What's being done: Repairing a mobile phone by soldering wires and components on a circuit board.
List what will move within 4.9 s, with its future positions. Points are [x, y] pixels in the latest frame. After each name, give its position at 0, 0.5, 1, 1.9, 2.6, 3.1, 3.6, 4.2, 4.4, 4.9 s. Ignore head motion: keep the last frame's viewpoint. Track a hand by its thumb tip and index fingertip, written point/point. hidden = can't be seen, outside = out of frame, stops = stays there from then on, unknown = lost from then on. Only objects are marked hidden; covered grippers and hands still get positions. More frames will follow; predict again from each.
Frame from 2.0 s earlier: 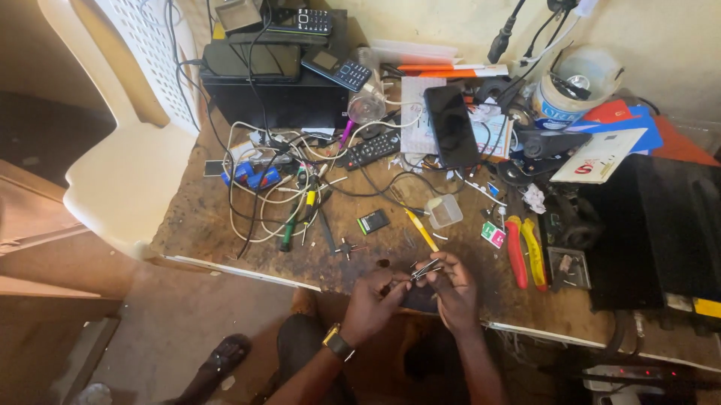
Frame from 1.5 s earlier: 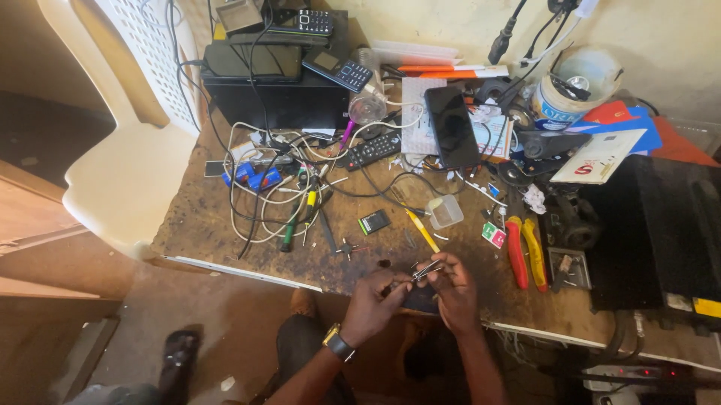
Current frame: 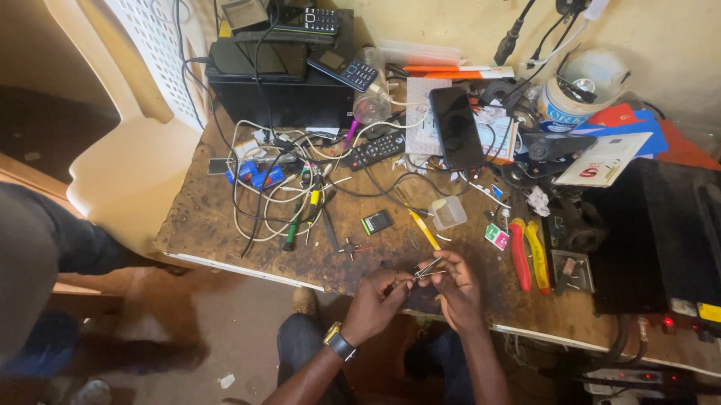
silver nail clipper: [428, 269] [430, 271] [430, 271] [434, 273] [433, 267] [435, 268] [442, 261] [436, 275] [440, 274] [443, 271]
right hand: [435, 275]/[435, 256] [434, 275]/[435, 261] [433, 274]/[435, 262] [440, 274]/[445, 267] [439, 274]/[441, 256] [440, 272]/[441, 260] [445, 269]/[448, 251] [423, 277]/[421, 275] [426, 275]/[425, 277] [434, 272]/[431, 274]

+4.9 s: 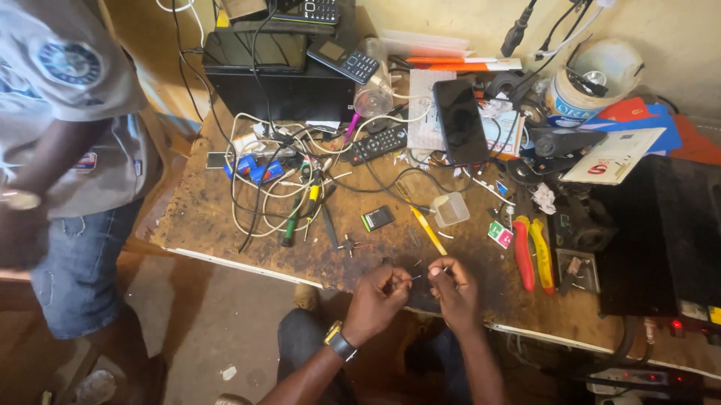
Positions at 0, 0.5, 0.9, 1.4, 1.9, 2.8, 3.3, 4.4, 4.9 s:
silver nail clipper: [444, 270] [436, 273] [462, 258] [474, 262] stops
short thin black wire: [415, 278] [415, 278] [413, 269] [411, 270] [526, 307] hidden hidden hidden hidden
black-handled soldering iron: hidden hidden hidden hidden hidden outside outside outside [541, 333]
left hand: [405, 285]/[408, 284] [406, 284]/[410, 284] [397, 282]/[405, 284] [396, 279]/[402, 282] [519, 310]/[520, 317] [698, 400]/[692, 402] [651, 390]/[659, 398] [605, 400]/outside [434, 346]/[432, 354]
right hand: [434, 271]/[432, 273] [427, 276]/[422, 276] [450, 261]/[457, 241] [515, 300]/[502, 285] [567, 334]/[565, 324] outside outside [560, 396]/[555, 375] [485, 379]/[466, 375]

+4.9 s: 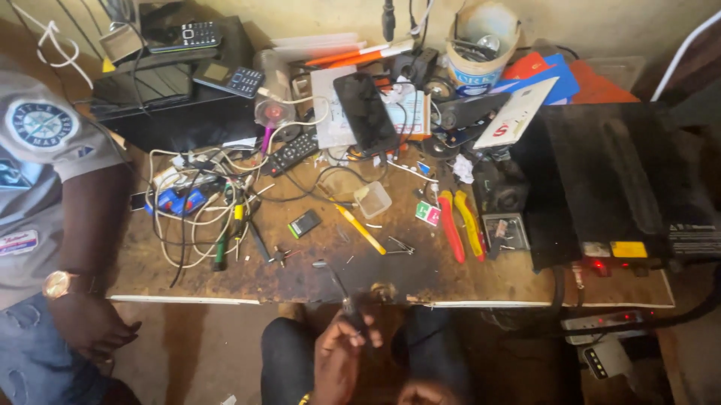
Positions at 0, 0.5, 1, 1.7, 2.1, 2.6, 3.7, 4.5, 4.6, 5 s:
short thin black wire: hidden hidden hidden [333, 241] [352, 262] [379, 293] stops
black-handled soldering iron: [353, 313] [303, 333] [269, 354] [274, 350] [317, 355] [312, 365] [315, 362] [320, 361] [319, 362] [312, 366]
left hand: [359, 337]/[358, 346] [335, 350]/[333, 351] [334, 350]/[332, 352] [332, 344]/[331, 347] [371, 351]/[368, 357] [380, 361]/[376, 366] [376, 362]/[370, 364] [371, 361]/[364, 362] [370, 362]/[365, 363] [376, 363]/[375, 369]
right hand: [417, 358]/[404, 358] [348, 248]/[352, 252] [346, 236]/[345, 244] [338, 243]/[340, 241] [387, 277]/[382, 271] [388, 287]/[383, 284] stops

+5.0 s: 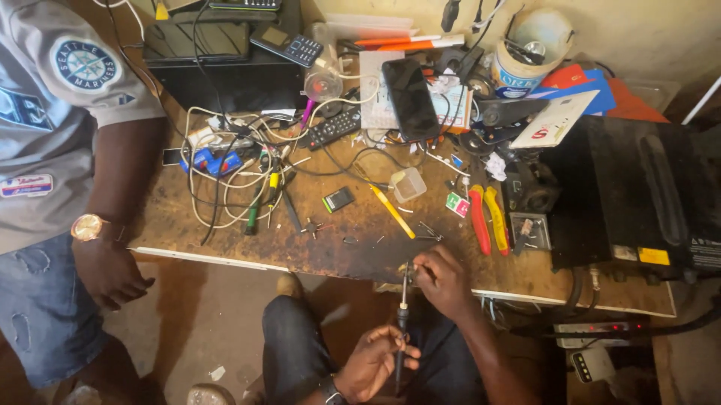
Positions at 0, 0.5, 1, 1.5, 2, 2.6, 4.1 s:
left hand: [403, 338]/[401, 344] [404, 343]/[402, 345] [408, 344]/[405, 345] [402, 339]/[403, 340] [391, 336]/[386, 335] [381, 328]/[378, 329] [387, 329]/[388, 329]

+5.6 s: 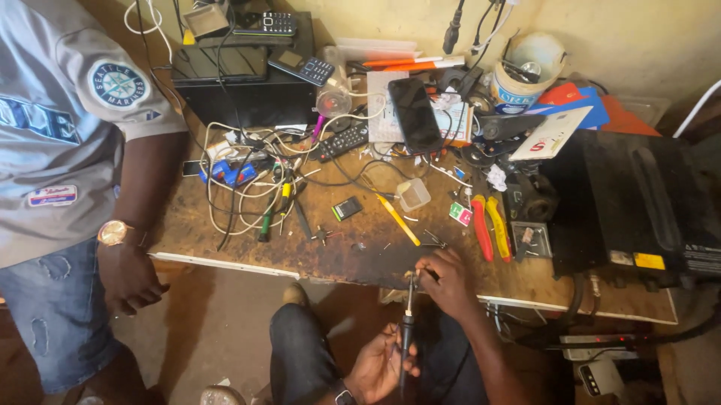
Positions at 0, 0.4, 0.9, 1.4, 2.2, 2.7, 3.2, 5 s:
short thin black wire: [428, 272] [437, 270] [429, 276] [428, 275] [429, 273] [429, 273] [453, 266] hidden
black-handled soldering iron: [407, 325] [410, 323] [410, 324] [409, 323] [409, 321] [407, 319] [408, 321] [513, 324]
left hand: [397, 334]/[397, 335] [406, 343]/[402, 342] [411, 344]/[408, 345] [413, 342]/[410, 344] [407, 340]/[407, 343] [403, 336]/[402, 338] [400, 336]/[401, 339] [517, 357]/[520, 360]
right hand: [425, 272]/[420, 271] [427, 272]/[424, 272] [425, 276]/[421, 275] [428, 275]/[421, 275] [427, 272]/[421, 268] [426, 270]/[423, 271] [443, 265]/[442, 262] outside/[481, 381]

